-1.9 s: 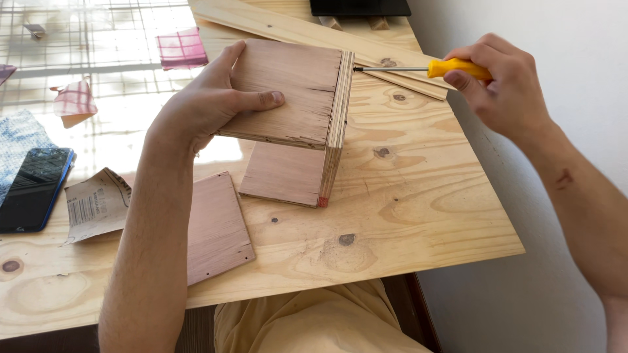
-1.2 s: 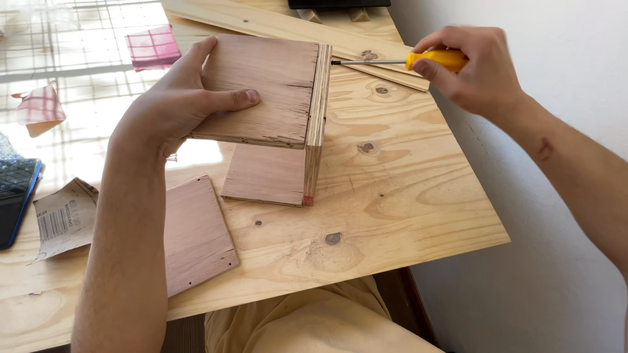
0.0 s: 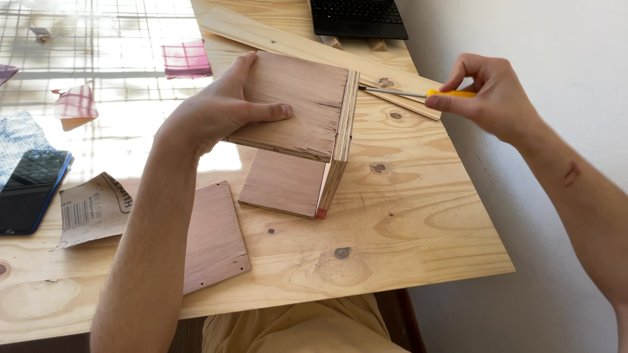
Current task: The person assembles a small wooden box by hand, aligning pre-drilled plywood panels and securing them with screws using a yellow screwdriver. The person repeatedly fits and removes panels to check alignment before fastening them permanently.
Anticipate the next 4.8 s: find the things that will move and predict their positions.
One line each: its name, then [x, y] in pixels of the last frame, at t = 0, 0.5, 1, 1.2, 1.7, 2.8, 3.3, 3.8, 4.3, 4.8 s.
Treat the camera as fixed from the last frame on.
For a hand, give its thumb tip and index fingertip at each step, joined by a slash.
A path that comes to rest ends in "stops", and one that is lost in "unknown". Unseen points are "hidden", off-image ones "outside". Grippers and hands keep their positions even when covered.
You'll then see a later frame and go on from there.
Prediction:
yellow screwdriver: [430, 95] [415, 102] [412, 100] [410, 104] [425, 151] hidden [438, 180] stops
three-sided plywood box assembly: [299, 132] [296, 134] [298, 129] [300, 128] [310, 152] [361, 166] [361, 164] [360, 164] [357, 168] [357, 203]
square pre-drilled plywood panel: [204, 238] [204, 238] [204, 238] [204, 238] [204, 238] [204, 238] [204, 238] [201, 245] [194, 232] [325, 137]
left hand: [294, 110]/[263, 59] [290, 110]/[257, 58] [293, 106]/[258, 56] [295, 107]/[251, 55] [298, 181]/[229, 82] [211, 186]/[211, 170] [221, 148]/[219, 132] [237, 289]/[234, 181] [239, 185]/[202, 174] [392, 70]/[346, 67]
right hand: [426, 101]/[454, 99] [424, 102]/[450, 106] [422, 98]/[448, 102] [420, 101]/[447, 106] [424, 152]/[426, 142] [412, 126]/[386, 99] [419, 135]/[394, 103] [420, 133]/[395, 103] [419, 142]/[392, 109] [410, 154]/[373, 123]

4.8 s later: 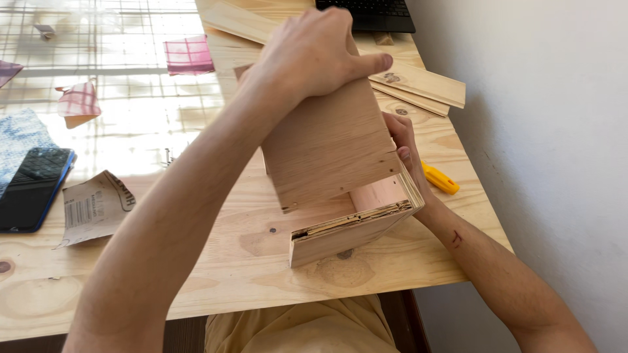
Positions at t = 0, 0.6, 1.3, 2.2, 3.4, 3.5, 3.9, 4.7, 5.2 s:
three-sided plywood box assembly: [355, 201] [352, 190] [342, 178] [338, 183] [329, 209] [328, 207] [326, 209] [322, 195] [341, 169]
square pre-drilled plywood panel: [322, 132] [309, 170] [284, 150] [323, 151] [300, 155] [309, 155] [311, 163] [239, 123] [204, 104]
left hand: [392, 62]/[344, 59] [390, 77]/[348, 82] [242, 144]/[246, 148] [284, 138]/[267, 99] [251, 140]/[257, 92] [262, 143]/[267, 95] [262, 151]/[267, 104] [181, 132]/[184, 79] [147, 119]/[159, 75]
right hand: [410, 150]/[373, 118] [407, 212]/[375, 165] [396, 235]/[379, 184] [404, 148]/[380, 93] [391, 165]/[377, 110] [391, 164]/[377, 109] [393, 167]/[383, 112] [375, 289]/[355, 228] [337, 263]/[347, 195]

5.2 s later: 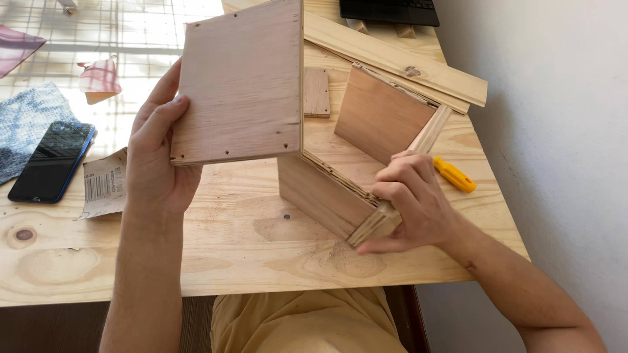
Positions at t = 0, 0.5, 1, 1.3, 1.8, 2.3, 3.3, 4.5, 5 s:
three-sided plywood box assembly: [365, 162] [346, 176] [337, 163] [338, 164] [338, 159] [363, 104] [373, 129] [382, 118] [382, 123]
square pre-drilled plywood panel: [240, 86] [316, 110] [332, 107] [331, 108] [149, 31] [110, 62] [333, 126] [336, 123] [330, 118]
left hand: [183, 98]/[193, 55] [267, 63]/[290, 44] [315, 51]/[331, 50] [313, 56]/[330, 54] [175, 14]/[242, 23] [137, 43]/[181, 49] [279, 82]/[285, 108] [281, 80]/[288, 100] [271, 74]/[280, 94]
right hand: [356, 255]/[370, 188] [368, 177]/[419, 125] [390, 167]/[406, 118] [389, 167]/[405, 115] [332, 210]/[346, 159] [431, 103]/[407, 96] [412, 111]/[373, 116] [424, 111]/[414, 77] [422, 106]/[414, 87]

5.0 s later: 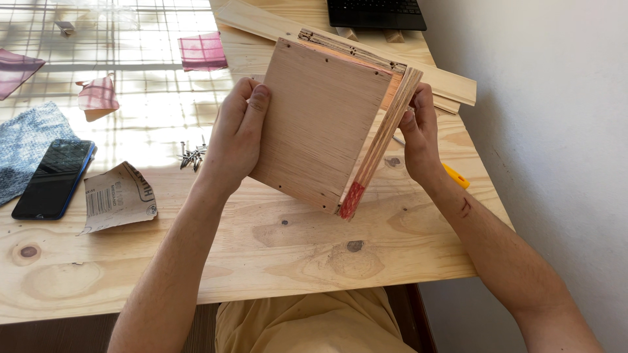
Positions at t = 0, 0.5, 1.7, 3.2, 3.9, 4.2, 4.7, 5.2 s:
three-sided plywood box assembly: [371, 127] [354, 138] [355, 121] [404, 129] [394, 126] [392, 124] [387, 122] [385, 124]
square pre-drilled plywood panel: [319, 126] [294, 132] [245, 119] [255, 161] [267, 145] [326, 161] [339, 160] [338, 160]
left hand: [259, 86]/[269, 105] [244, 91]/[255, 107] [204, 88]/[205, 108] [236, 121]/[233, 133] [235, 102]/[244, 110] [279, 128]/[289, 134] [290, 131]/[296, 142] [289, 130]/[295, 142]
right hand: [408, 110]/[400, 92] [427, 116]/[375, 115] [441, 94]/[404, 77] [490, 80]/[455, 88] [485, 80]/[442, 73] [481, 83]/[440, 74] [478, 83]/[436, 75] [467, 86]/[432, 74]

